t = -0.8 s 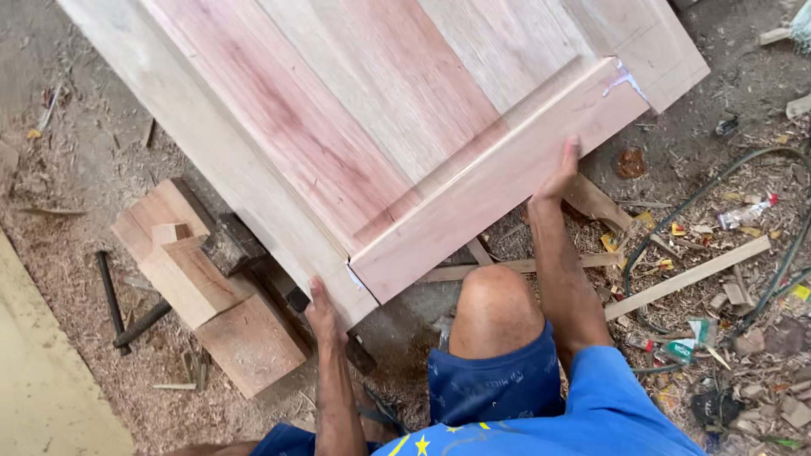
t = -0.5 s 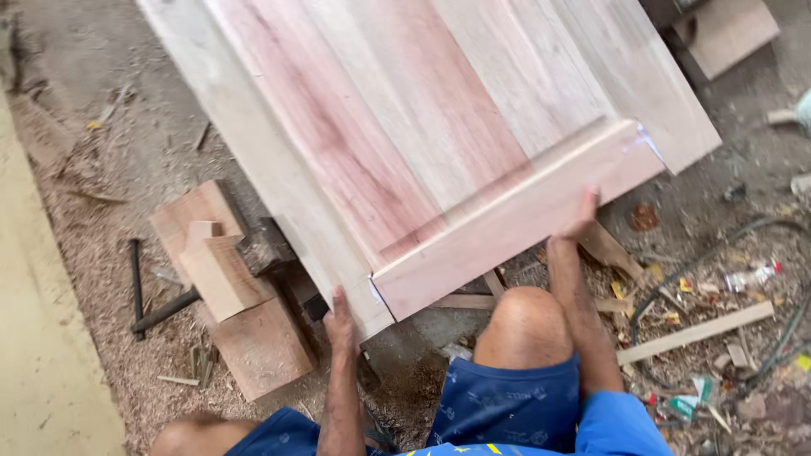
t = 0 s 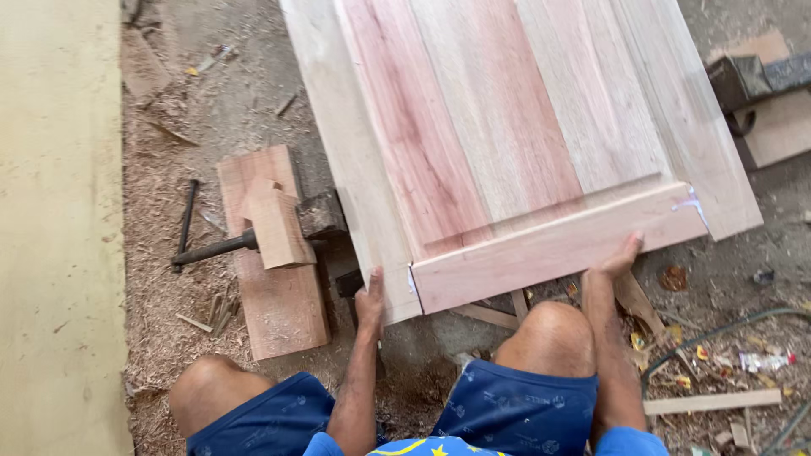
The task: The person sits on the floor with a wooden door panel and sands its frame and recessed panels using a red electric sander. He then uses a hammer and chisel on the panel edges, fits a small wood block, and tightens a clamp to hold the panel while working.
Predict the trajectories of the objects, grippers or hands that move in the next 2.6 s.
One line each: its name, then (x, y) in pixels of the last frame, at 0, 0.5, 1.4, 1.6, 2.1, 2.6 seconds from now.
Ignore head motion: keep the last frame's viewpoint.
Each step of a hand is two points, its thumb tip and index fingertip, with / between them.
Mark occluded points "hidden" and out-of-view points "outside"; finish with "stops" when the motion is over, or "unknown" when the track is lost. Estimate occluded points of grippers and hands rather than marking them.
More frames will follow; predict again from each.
metal clamp screw with crank handle: (188, 257) (188, 257) (208, 248) (201, 252) (208, 261) (195, 257)
left hand: (376, 266)/(385, 284) (387, 254)/(390, 273) (209, 201)/(171, 208) (155, 176)/(184, 197) (228, 302)/(229, 310) (189, 193)/(197, 203)
right hand: (646, 230)/(638, 228) (529, 206)/(552, 212) (280, 195)/(308, 166) (285, 200)/(310, 174) (290, 207)/(312, 184) (287, 205)/(308, 186)

